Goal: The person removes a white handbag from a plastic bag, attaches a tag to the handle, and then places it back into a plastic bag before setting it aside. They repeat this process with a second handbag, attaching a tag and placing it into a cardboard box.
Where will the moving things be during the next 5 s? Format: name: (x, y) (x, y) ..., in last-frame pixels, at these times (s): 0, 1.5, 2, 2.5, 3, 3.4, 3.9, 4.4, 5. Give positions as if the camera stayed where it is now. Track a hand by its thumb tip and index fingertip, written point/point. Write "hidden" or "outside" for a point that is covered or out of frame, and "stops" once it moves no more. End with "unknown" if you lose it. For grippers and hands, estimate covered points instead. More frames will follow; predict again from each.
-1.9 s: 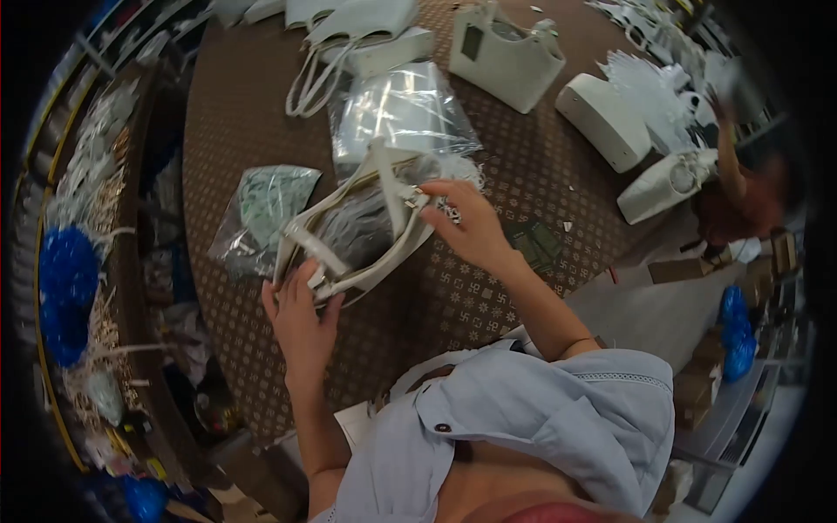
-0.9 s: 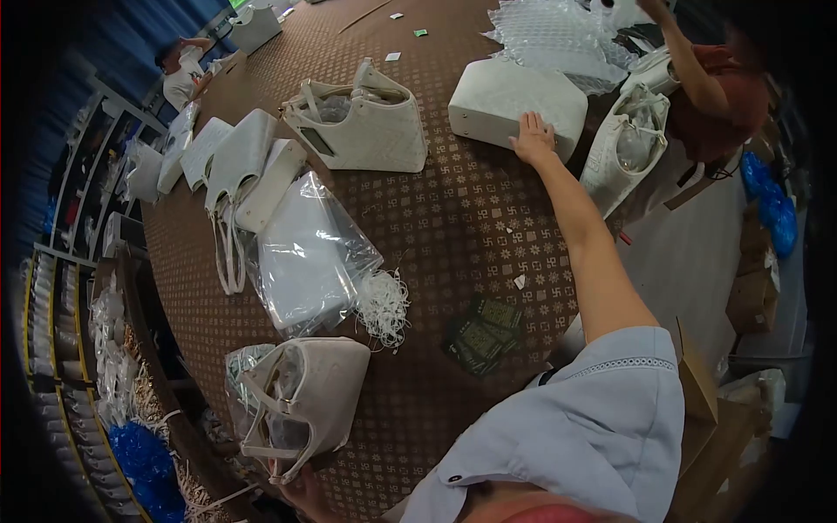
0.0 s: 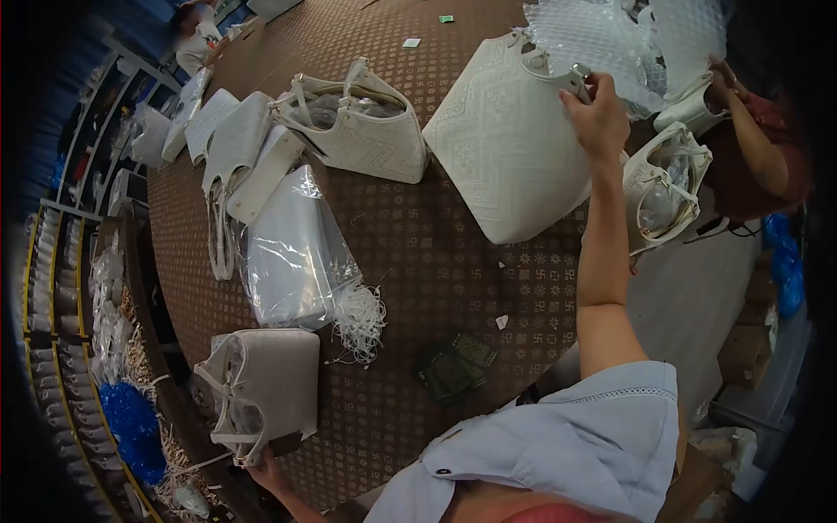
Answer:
large white embossed handbag: (510, 137) (410, 107) (376, 132) (362, 119) (362, 119) (411, 114) (443, 104) stops
white tagged handbag: (356, 127) (356, 127) (356, 127) (389, 154) (369, 135) (373, 131) stops
left hand: (262, 448)/(247, 444) (266, 448)/(243, 444) (268, 448)/(245, 446) (270, 447)/(245, 446) (267, 447)/(244, 446) (265, 448)/(242, 447) (260, 423)/(234, 419) (264, 435)/(239, 433) (266, 447)/(242, 448)
right hand: (562, 91)/(587, 81) (437, 105)/(436, 79) (381, 128)/(379, 79) (421, 182)/(423, 171) (382, 152)/(382, 140) (396, 159)/(385, 129) (464, 129)/(461, 85) (464, 137)/(462, 89) (464, 261)/(473, 226)

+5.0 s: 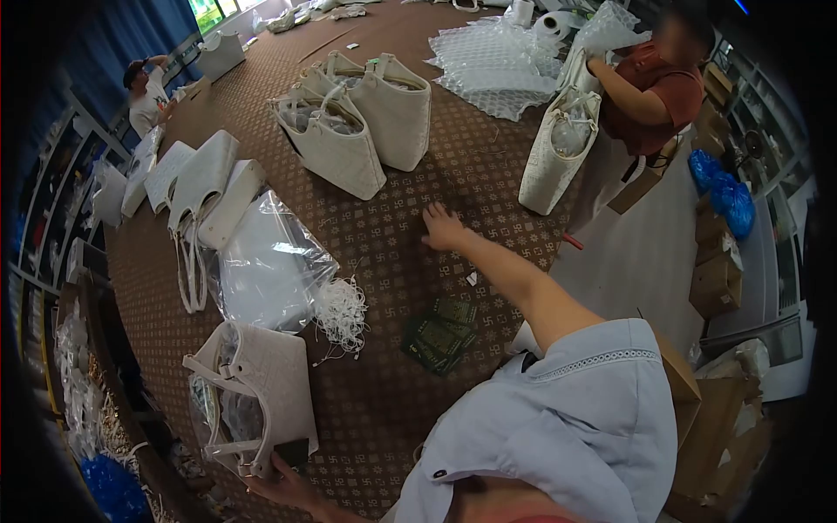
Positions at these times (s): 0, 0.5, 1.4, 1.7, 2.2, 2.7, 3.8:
white handbag with straps and dark tag: (255, 396) (255, 396) (253, 395) (249, 397) (254, 395) (256, 402) (283, 409)
large white embossed handbag: (390, 111) (387, 110) (411, 104) (410, 102) (399, 51) stops
left hand: (268, 457)/(241, 465) (270, 457)/(246, 463) (272, 458)/(249, 465) (273, 456)/(252, 464) (272, 455)/(252, 461) (272, 452)/(246, 457) (233, 451)/(237, 428)
right hand: (424, 238)/(425, 208) (409, 122)/(409, 89) (449, 95)/(460, 92) (446, 96)/(449, 85) (508, 467)/outside outside (298, 414)/(295, 381)

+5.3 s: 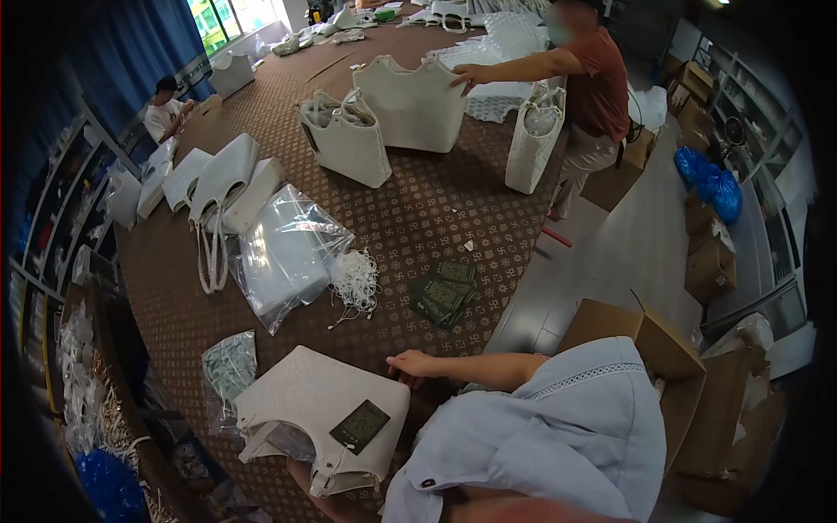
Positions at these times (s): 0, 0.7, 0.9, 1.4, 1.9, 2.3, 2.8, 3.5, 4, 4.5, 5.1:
white handbag with straps and dark tag: (327, 416) (329, 417) (329, 418) (328, 416) (327, 416) (315, 393) (302, 404) (314, 385) (347, 383) (352, 383) (355, 383)
left hand: (297, 447)/(297, 438) (311, 457)/(306, 454) (312, 455)/(308, 452) (314, 452)/(307, 448) (304, 447)/(306, 441) (291, 437)/(298, 425) (295, 434)/(304, 429) (335, 427)/(334, 420) (339, 465)/(341, 465) (327, 420)/(304, 426) (328, 425)/(309, 432)
right hand: (387, 357)/(391, 375) (386, 358)/(392, 375) (386, 358)/(392, 374) (386, 358)/(391, 375) (385, 356)/(387, 373) (386, 339)/(380, 356) (364, 331)/(364, 324) (379, 375)/(336, 382) (418, 378)/(383, 397) (333, 308)/(328, 297) (314, 281)/(320, 278)

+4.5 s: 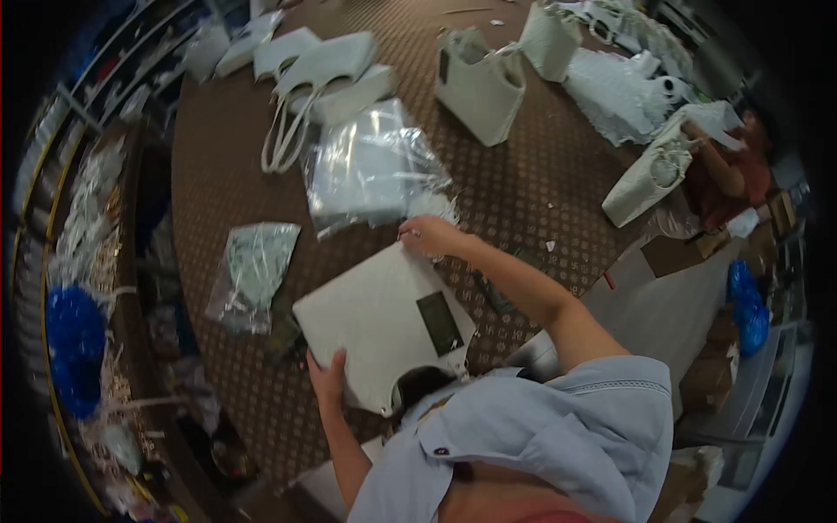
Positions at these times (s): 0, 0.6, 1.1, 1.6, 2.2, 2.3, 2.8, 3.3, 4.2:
clear plastic zip bag: (373, 163) (374, 157) (368, 153) (361, 174) (321, 362) (402, 290) (359, 267) (388, 304) (411, 280)
left hand: (343, 353)/(312, 346) (341, 358)/(312, 354) (340, 354)/(312, 353) (346, 335)/(284, 314) (242, 291)/(198, 271) (278, 269)/(253, 242) (205, 143)/(159, 120) (384, 302)/(345, 275) (393, 287)/(377, 260)
right hand: (405, 244)/(403, 230) (389, 206)/(395, 205) (418, 131)/(407, 138) (293, 168)/(292, 176) (355, 384)/(336, 264) (378, 435)/(339, 317) (455, 239)/(435, 240) (467, 262)/(460, 263) (432, 311)/(425, 318)

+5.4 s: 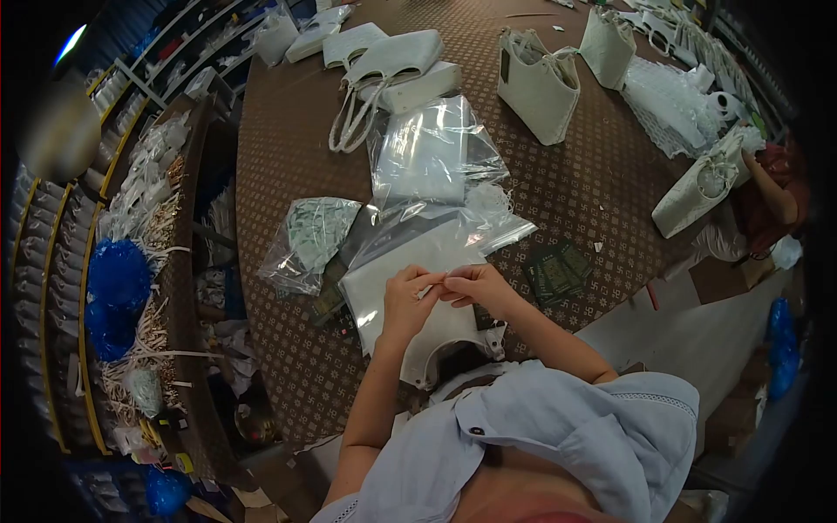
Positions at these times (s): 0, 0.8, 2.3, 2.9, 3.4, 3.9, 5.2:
clear plastic zip bag: (425, 255) (420, 256) (404, 218) (388, 219) (407, 232) (401, 233) (416, 248)
left hand: (442, 286)/(443, 276) (442, 278)/(441, 276) (278, 267)/(265, 246) (332, 260)/(336, 260) (348, 280)/(348, 279) (343, 278)/(341, 271) (372, 293)/(373, 296)
right hand: (447, 278)/(441, 285) (447, 275)/(445, 284) (527, 154)/(522, 145) (464, 192)/(457, 189) (480, 225)/(483, 233) (483, 224)/(475, 217) (501, 255)/(493, 267)

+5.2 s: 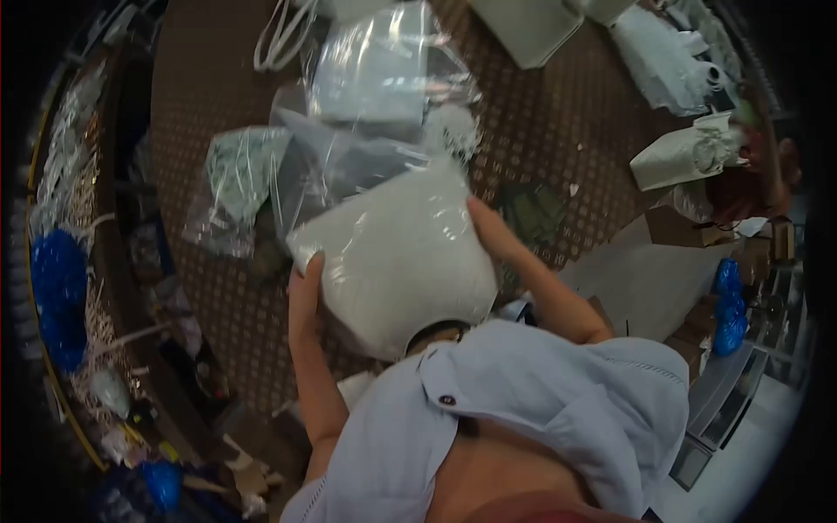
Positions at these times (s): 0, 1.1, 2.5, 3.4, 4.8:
white handbag with straps and dark tag: (395, 259) (375, 266) (393, 272) stops
clear plastic zip bag: (366, 190) (370, 277) (374, 287) (372, 286) (405, 286)
left hand: (317, 256)/(317, 251) (212, 348)/(203, 300) (402, 321)/(384, 305) (480, 380)/(487, 366) (279, 384)/(255, 363)
right hand: (471, 199)/(458, 209) (551, 168)/(536, 206) (617, 214)/(606, 205) (430, 219)/(402, 179) (566, 222)/(556, 200)

